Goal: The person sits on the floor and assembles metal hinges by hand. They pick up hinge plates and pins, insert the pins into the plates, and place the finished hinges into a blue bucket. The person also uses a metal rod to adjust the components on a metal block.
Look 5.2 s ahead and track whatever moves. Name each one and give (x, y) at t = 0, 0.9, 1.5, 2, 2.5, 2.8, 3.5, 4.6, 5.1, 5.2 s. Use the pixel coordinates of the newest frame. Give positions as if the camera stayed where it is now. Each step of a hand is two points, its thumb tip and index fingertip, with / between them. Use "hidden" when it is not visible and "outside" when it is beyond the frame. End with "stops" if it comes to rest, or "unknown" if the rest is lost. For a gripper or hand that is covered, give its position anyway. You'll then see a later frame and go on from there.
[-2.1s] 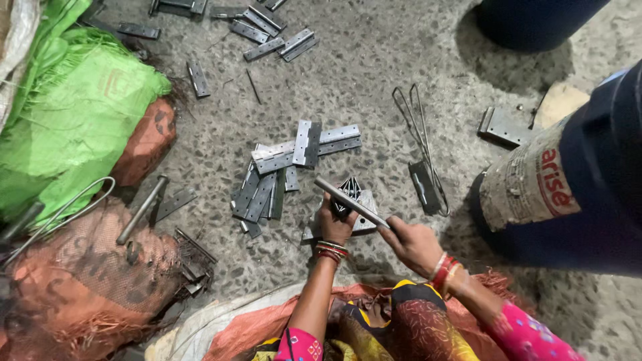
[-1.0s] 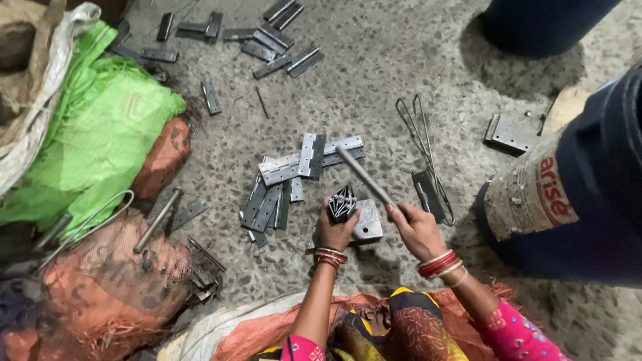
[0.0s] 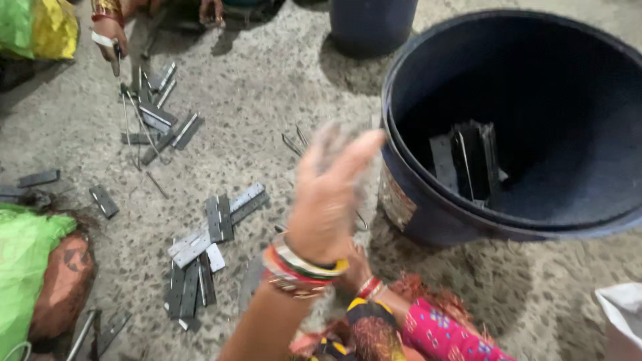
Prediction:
stack of metal hinges: (206, 246) (206, 246) (206, 246) (232, 328) (225, 319) (229, 336) (229, 335) (209, 344) (211, 333) (204, 340)
left hand: (372, 162)/(365, 130) (195, 339)/(197, 332) (194, 327)/(199, 320) (199, 327)/(202, 319) (182, 335)/(190, 319) (196, 332)/(198, 324) (199, 332)/(206, 323) (175, 344)/(177, 334) (176, 355)/(178, 343) outside/(170, 345)
right hand: (325, 262)/(328, 250) (262, 253)/(254, 244) (226, 284)/(228, 276) (231, 227)/(250, 222) (227, 283)/(230, 276) (251, 212)/(248, 207) (201, 240)/(191, 228) (216, 274)/(220, 268) (194, 298)/(167, 300) (195, 300)/(169, 300)

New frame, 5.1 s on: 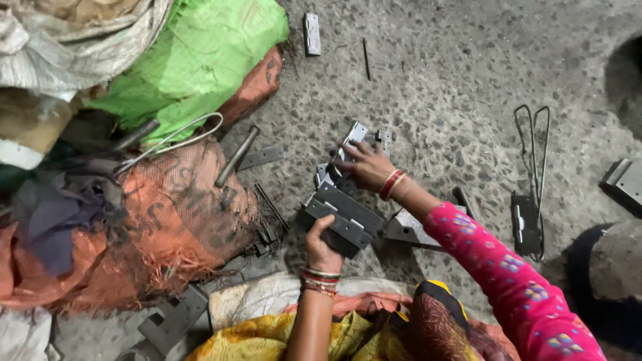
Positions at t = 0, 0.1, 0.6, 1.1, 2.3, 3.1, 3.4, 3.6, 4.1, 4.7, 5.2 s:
metal rod: (463, 201) (463, 201) (463, 201) hidden (510, 219) outside (569, 210) outside (570, 209) (510, 207) (528, 204)
stack of metal hinges: (341, 218) (338, 219) (332, 225) (342, 227) (419, 202) (449, 208) (452, 204) (453, 207) (449, 207) (447, 203) (443, 201)
left hand: (329, 217)/(330, 208) (329, 221)/(331, 205) (309, 211)/(322, 202) (327, 212)/(335, 204) (444, 216)/(431, 196) (464, 216)/(449, 189) (467, 216)/(450, 188) (466, 214)/(450, 188) (466, 216)/(449, 190) (462, 213)/(446, 190) (458, 214)/(442, 195)
right hand: (354, 181)/(336, 164) (348, 181)/(331, 164) (360, 167)/(361, 152) (354, 156)/(343, 146) (475, 243)/(484, 228) outside (526, 256)/(520, 241) (621, 287)/(612, 261) (540, 254)/(536, 242) (503, 243)/(495, 241) (521, 247)/(511, 243)

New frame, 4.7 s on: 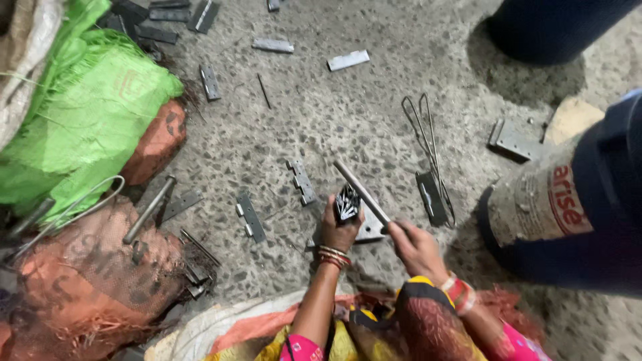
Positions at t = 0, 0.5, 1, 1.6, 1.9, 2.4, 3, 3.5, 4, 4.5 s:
metal rod: (365, 197) (382, 190) (372, 181) (363, 196) (360, 189) (375, 181) (380, 192) (387, 210) (393, 207) (393, 207)
stack of metal hinges: (347, 204) (344, 203) (344, 204) (343, 205) (343, 204) (342, 195) (339, 195) (330, 217) (372, 226) outside
left hand: (362, 209)/(342, 192) (359, 211)/(341, 198) (359, 210)/(343, 195) (360, 211)/(340, 195) (358, 209)/(340, 194) (356, 205)/(344, 192) (356, 205)/(344, 193) (330, 209)/(326, 200) (349, 202)/(369, 194) (336, 247)/(336, 226)
right hand: (390, 226)/(387, 227) (403, 226)/(398, 225) (404, 229)/(402, 217) (392, 234)/(392, 220) (397, 233)/(395, 223) (405, 226)/(404, 213) (400, 220)/(395, 228) (392, 234)/(399, 221) (392, 258)/(375, 242) (544, 172)/(530, 156)

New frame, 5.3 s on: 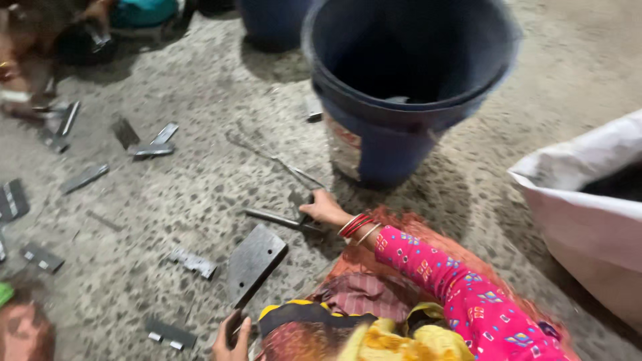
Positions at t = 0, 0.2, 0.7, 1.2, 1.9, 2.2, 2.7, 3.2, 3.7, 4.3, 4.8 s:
dark metal hinge: (304, 206) (312, 223) outside hidden hidden hidden hidden hidden hidden hidden hidden
grey hinge leaf: (192, 263) (192, 263) (192, 263) (192, 263) (192, 263) (192, 288) (181, 323) (193, 358) (177, 337) stops
dark grey hinge leaf: (171, 334) (171, 334) (171, 334) (171, 334) (171, 334) (171, 334) (171, 334) (181, 324) (175, 294) (181, 322) (186, 316)
left hand: (247, 320)/(238, 311) (251, 305)/(243, 298) unknown
right hand: (301, 209)/(309, 206) (327, 216)/(328, 220) outside (364, 208)/(362, 207) (217, 270)/(203, 269) (192, 296)/(185, 286) (169, 338)/(183, 318) (184, 321)/(190, 311) (181, 288)/(184, 286) (189, 315)/(191, 310) (194, 305)/(194, 302)

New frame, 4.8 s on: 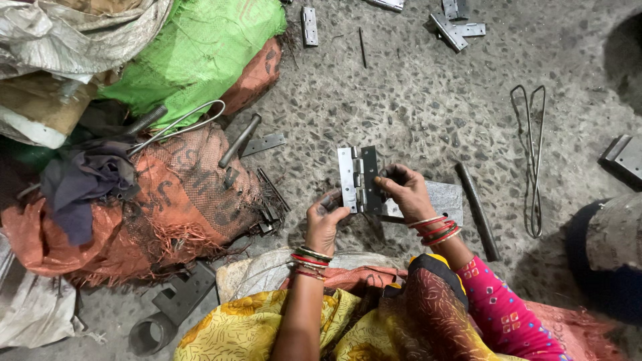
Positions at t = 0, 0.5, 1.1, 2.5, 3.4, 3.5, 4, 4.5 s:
grey hinge leaf: (348, 179) (352, 180) (353, 187) (351, 178) (364, 182) (364, 184) (366, 186) (368, 188)
dark grey hinge leaf: (369, 179) (374, 180) (372, 185) (404, 195) (380, 189) (383, 187) (385, 187) (388, 189)
left hand: (347, 209)/(343, 195) (351, 210)/(347, 192) (355, 213)/(352, 196) (340, 203)/(340, 182) (360, 210)/(358, 193) (360, 210)/(358, 193) (363, 212)/(360, 194) (367, 213)/(366, 195)
right hand: (381, 179)/(382, 177) (386, 180)/(388, 178) (383, 183)/(382, 181) (413, 196)/(418, 194) (388, 191)/(389, 189) (391, 190)/(393, 189) stops

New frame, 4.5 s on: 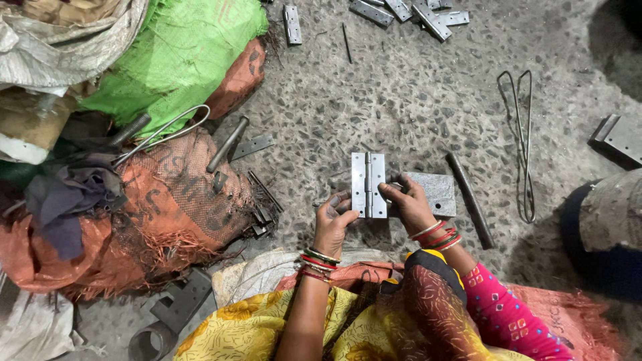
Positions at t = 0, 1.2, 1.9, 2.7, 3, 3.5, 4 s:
bent wire tongs: (521, 144) (521, 144) (521, 144) (521, 144) (526, 140) (530, 127) outside
grey hinge leaf: (359, 185) (416, 187) outside hidden hidden hidden hidden
dark grey hinge leaf: (377, 186) (436, 193) outside hidden hidden hidden hidden
left hand: (356, 210)/(354, 193) (403, 221)/(405, 201) (398, 202)/(397, 192) (355, 205)/(355, 198) (361, 214)/(361, 206) (366, 214)/(364, 203) (351, 222)/(348, 214)
right hand: (384, 185)/(383, 182) (423, 203)/(436, 182) outside (529, 234)/(542, 229) (514, 197)/(533, 197) (524, 175)/(546, 177) (465, 37)/(471, 30)

